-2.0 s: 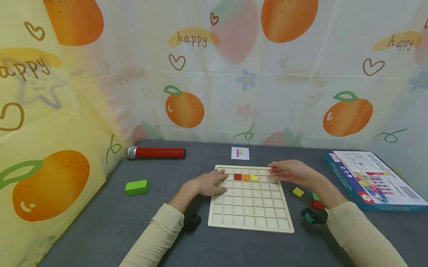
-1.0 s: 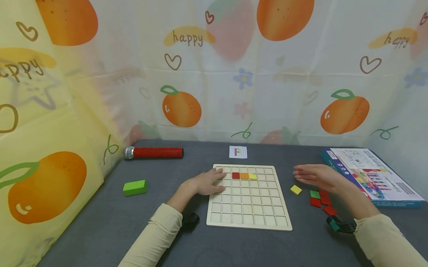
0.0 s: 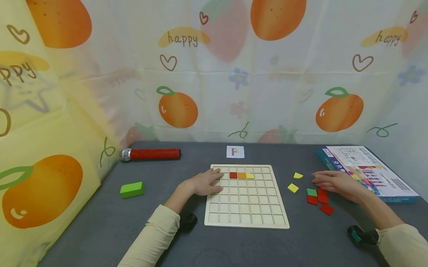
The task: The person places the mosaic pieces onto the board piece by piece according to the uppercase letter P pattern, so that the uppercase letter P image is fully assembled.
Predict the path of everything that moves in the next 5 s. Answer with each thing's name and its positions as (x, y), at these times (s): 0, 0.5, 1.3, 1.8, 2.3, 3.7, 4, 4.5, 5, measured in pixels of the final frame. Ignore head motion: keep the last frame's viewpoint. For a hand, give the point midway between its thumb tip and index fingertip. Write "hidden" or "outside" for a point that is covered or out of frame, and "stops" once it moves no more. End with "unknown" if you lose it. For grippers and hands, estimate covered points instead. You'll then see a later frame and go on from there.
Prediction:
red square mosaic tile: (322, 193) (322, 193) (325, 194) (322, 191) (320, 189) (288, 181) (279, 179) (267, 179) (258, 180)
right hand: (310, 176) (315, 181) (318, 190) (314, 188) (311, 187) (284, 178) (276, 177) (263, 177) (255, 178)

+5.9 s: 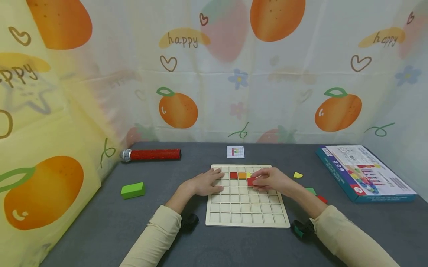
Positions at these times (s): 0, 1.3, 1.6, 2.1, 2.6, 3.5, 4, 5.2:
red square mosaic tile: (251, 182) (240, 183) (238, 182) (237, 182) stops
right hand: (248, 179) (236, 180) (235, 180) (233, 180) (232, 179) (231, 179) (234, 176) (275, 164)

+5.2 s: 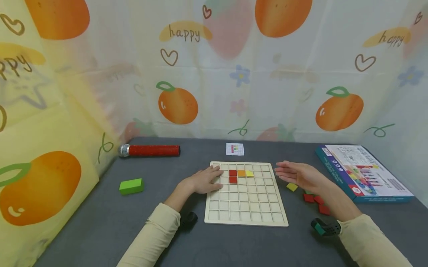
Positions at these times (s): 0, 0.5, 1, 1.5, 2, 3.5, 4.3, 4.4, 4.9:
red square mosaic tile: (319, 200) (319, 200) (319, 200) (319, 200) (320, 200) (312, 183) (292, 180) (289, 180) (279, 182)
right hand: (274, 163) (295, 168) (307, 175) (313, 183) (309, 189) (307, 181) (288, 179) (285, 179) (274, 177)

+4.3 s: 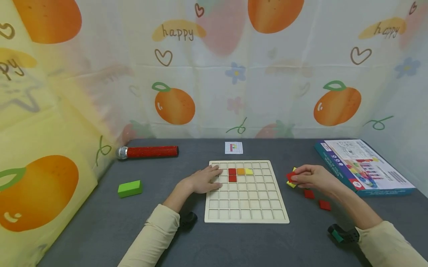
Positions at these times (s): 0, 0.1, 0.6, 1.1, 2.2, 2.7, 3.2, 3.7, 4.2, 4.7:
red square mosaic tile: (291, 177) (289, 176) (278, 178) (267, 179) (245, 183) (237, 184) (235, 185) stops
right hand: (288, 176) (285, 176) (273, 175) (262, 176) (241, 181) (235, 182) (232, 183) (230, 182) (230, 181) (238, 176)

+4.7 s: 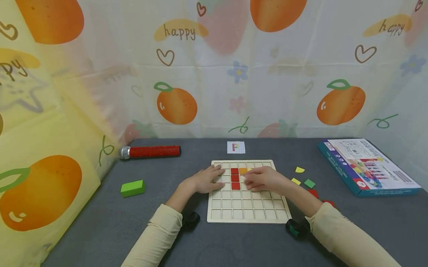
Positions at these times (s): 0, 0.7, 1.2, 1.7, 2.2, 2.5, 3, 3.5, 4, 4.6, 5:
red square mosaic tile: (330, 203) (330, 203) (330, 203) (330, 203) (330, 203) (330, 203) (329, 205) (330, 200) (323, 193) (305, 191) (293, 190)
right hand: (241, 176) (270, 168) (285, 167) (301, 173) (314, 182) (315, 191) (317, 200) (318, 199) (316, 192) (299, 189) (288, 188)

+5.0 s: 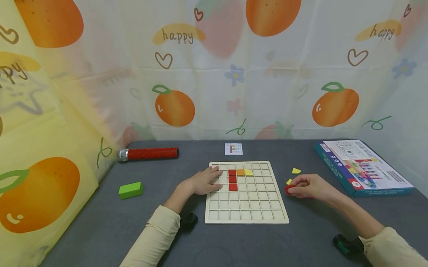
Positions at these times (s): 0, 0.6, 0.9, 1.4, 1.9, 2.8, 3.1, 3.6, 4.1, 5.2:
red square mosaic tile: (289, 190) (274, 188) (268, 189) (257, 191) (248, 192) (237, 193) (235, 194) stops
right hand: (284, 188) (270, 188) (263, 188) (252, 190) (244, 191) (232, 191) (230, 191) (228, 192) (229, 191) (233, 187)

